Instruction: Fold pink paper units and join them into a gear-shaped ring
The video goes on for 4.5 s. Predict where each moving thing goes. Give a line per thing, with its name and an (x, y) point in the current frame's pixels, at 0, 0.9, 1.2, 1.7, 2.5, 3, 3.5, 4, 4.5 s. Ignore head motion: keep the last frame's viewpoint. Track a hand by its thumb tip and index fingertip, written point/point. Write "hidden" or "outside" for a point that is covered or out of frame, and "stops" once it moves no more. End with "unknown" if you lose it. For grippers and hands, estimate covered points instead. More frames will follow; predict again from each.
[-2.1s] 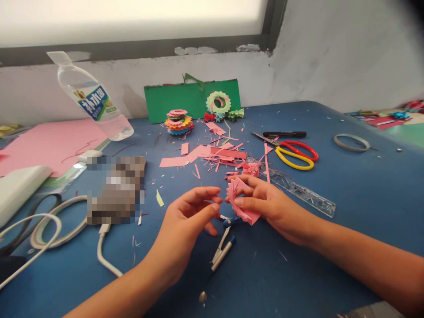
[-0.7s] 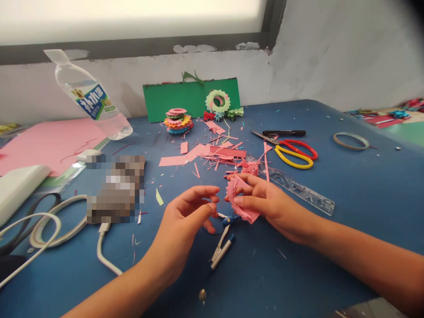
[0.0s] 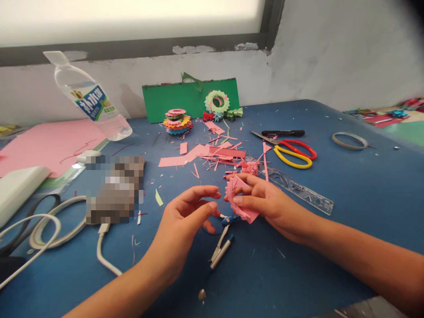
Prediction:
pink paper gear ring (partly assembled): (239, 199) (239, 198) (239, 198) (239, 197) (244, 180) (245, 180) (244, 179) (244, 181) (242, 192)
left hand: (221, 201)/(221, 192) (218, 200)/(219, 193) (216, 197)/(218, 192) (217, 197)/(220, 193) outside (340, 265)/(343, 268) (313, 230)/(314, 230) (308, 220)/(305, 243) (245, 193)/(250, 205)
right hand: (233, 200)/(228, 177) (232, 200)/(227, 177) (232, 200)/(226, 178) (233, 197)/(228, 177) (238, 182)/(237, 168) (238, 183)/(236, 168) (238, 181)/(236, 166) (238, 184)/(236, 170) (232, 194)/(237, 185)

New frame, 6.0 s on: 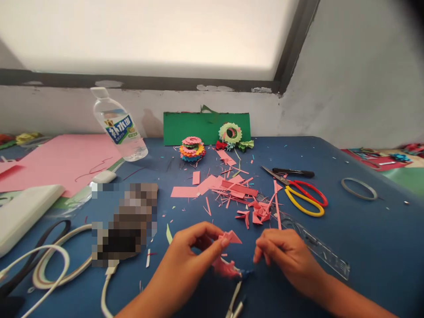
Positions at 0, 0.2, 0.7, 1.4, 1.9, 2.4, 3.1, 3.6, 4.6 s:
pink paper gear ring (partly assembled): (226, 254) (216, 251) (218, 259) (226, 268) (227, 267) (226, 264) (230, 269) (233, 273) (243, 283)
small folded pink paper unit: (244, 216) (244, 216) (241, 224) (241, 237) (239, 235) (231, 240) (231, 243) (236, 250) hidden
left hand: (231, 238)/(229, 246) (224, 231)/(223, 235) (226, 237)/(224, 231) (233, 247)/(232, 241) (233, 247)/(231, 241) (232, 245)/(228, 240) (234, 253)/(232, 241) (234, 259)/(237, 253) (231, 317)/outside
right hand: (253, 243)/(250, 260) (247, 224)/(239, 214) (245, 223)/(241, 225) (242, 235)/(237, 232) (240, 242)/(242, 223) (238, 249)/(241, 239) (235, 251)/(243, 245) (238, 264)/(238, 248) outside

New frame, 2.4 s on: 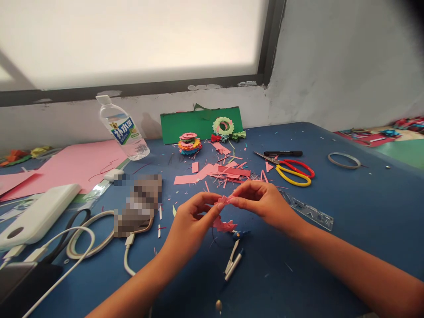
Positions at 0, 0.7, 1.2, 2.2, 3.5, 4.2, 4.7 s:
pink paper gear ring (partly assembled): (222, 217) (225, 221) (227, 221) (231, 216) (221, 217) (218, 216) (234, 216)
left hand: (225, 203)/(223, 203) (228, 209)/(228, 204) (227, 212)/(230, 208) (224, 240)/(235, 240) (219, 232)/(218, 249) (224, 238)/(229, 247) (215, 228)/(223, 232)
right hand: (230, 204)/(233, 199) (228, 204)/(235, 203) (230, 211)/(230, 203) (246, 239)/(237, 238) (238, 230)/(229, 229) (248, 229)/(237, 236) (255, 216)/(254, 218)

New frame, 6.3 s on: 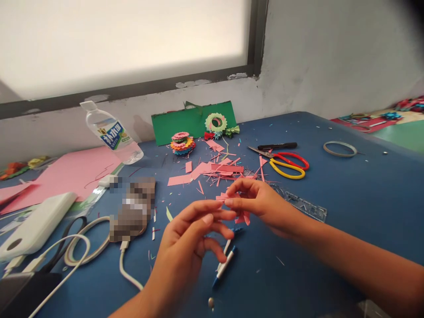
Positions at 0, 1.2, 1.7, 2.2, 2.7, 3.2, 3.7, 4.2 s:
pink paper gear ring (partly assembled): (233, 208) (230, 197) (234, 191) (223, 217) (223, 210) (223, 224) (217, 236) (235, 242)
left hand: (204, 259)/(208, 237) (200, 200)/(202, 195) (206, 207)/(208, 205) (216, 225)/(221, 208) (216, 213)/(219, 210) (216, 219)/(221, 224) (215, 233)/(218, 237) (217, 230)/(222, 228)
right hand: (224, 203)/(229, 199) (224, 195)/(230, 191) (229, 186)/(234, 184) (217, 213)/(222, 205) (219, 204)/(224, 197) (217, 218)/(216, 217) (219, 235)/(217, 231) (218, 224)/(221, 218)

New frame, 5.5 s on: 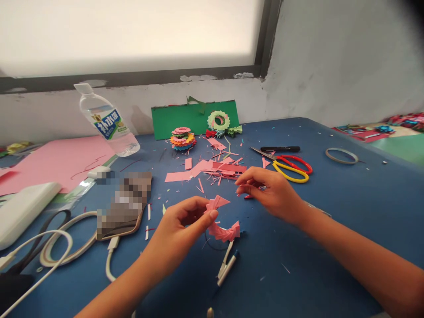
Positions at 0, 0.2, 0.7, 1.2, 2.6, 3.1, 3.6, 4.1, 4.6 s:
pink paper gear ring (partly assembled): (219, 221) (221, 221) (224, 225) (225, 225) (224, 223) (222, 219) (226, 224) (226, 232) (226, 238)
small folded pink paper unit: (238, 190) (232, 197) (222, 207) (222, 210) (224, 208) (222, 205) hidden hidden hidden
left hand: (217, 211)/(218, 213) (220, 214)/(219, 206) (220, 221)/(223, 209) (220, 227)/(225, 210) (217, 223)/(228, 205) (213, 222)/(227, 207) (213, 229)/(228, 220) (206, 257)/(225, 252) (207, 267)/(230, 262)
right hand: (240, 185)/(237, 187) (232, 197)/(234, 192) (226, 211)/(227, 208) (224, 210)/(228, 205) (227, 215)/(219, 186) (229, 211)/(220, 204) (232, 224)/(220, 219) (240, 253)/(230, 250) (247, 265)/(239, 264)

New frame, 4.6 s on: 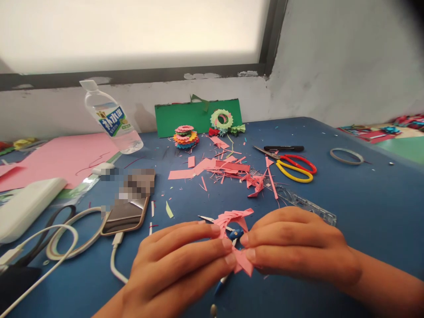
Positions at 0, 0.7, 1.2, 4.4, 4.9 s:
pink paper gear ring (partly assembled): (233, 236) (232, 233) (233, 238) (227, 210) (228, 210)
left hand: (213, 264)/(236, 259) (210, 283)/(247, 268) (218, 283)/(251, 277) (212, 219)/(221, 221) (214, 218)/(223, 220)
right hand: (255, 263)/(245, 262) (253, 257)/(246, 260) (256, 274)/(251, 275) unknown

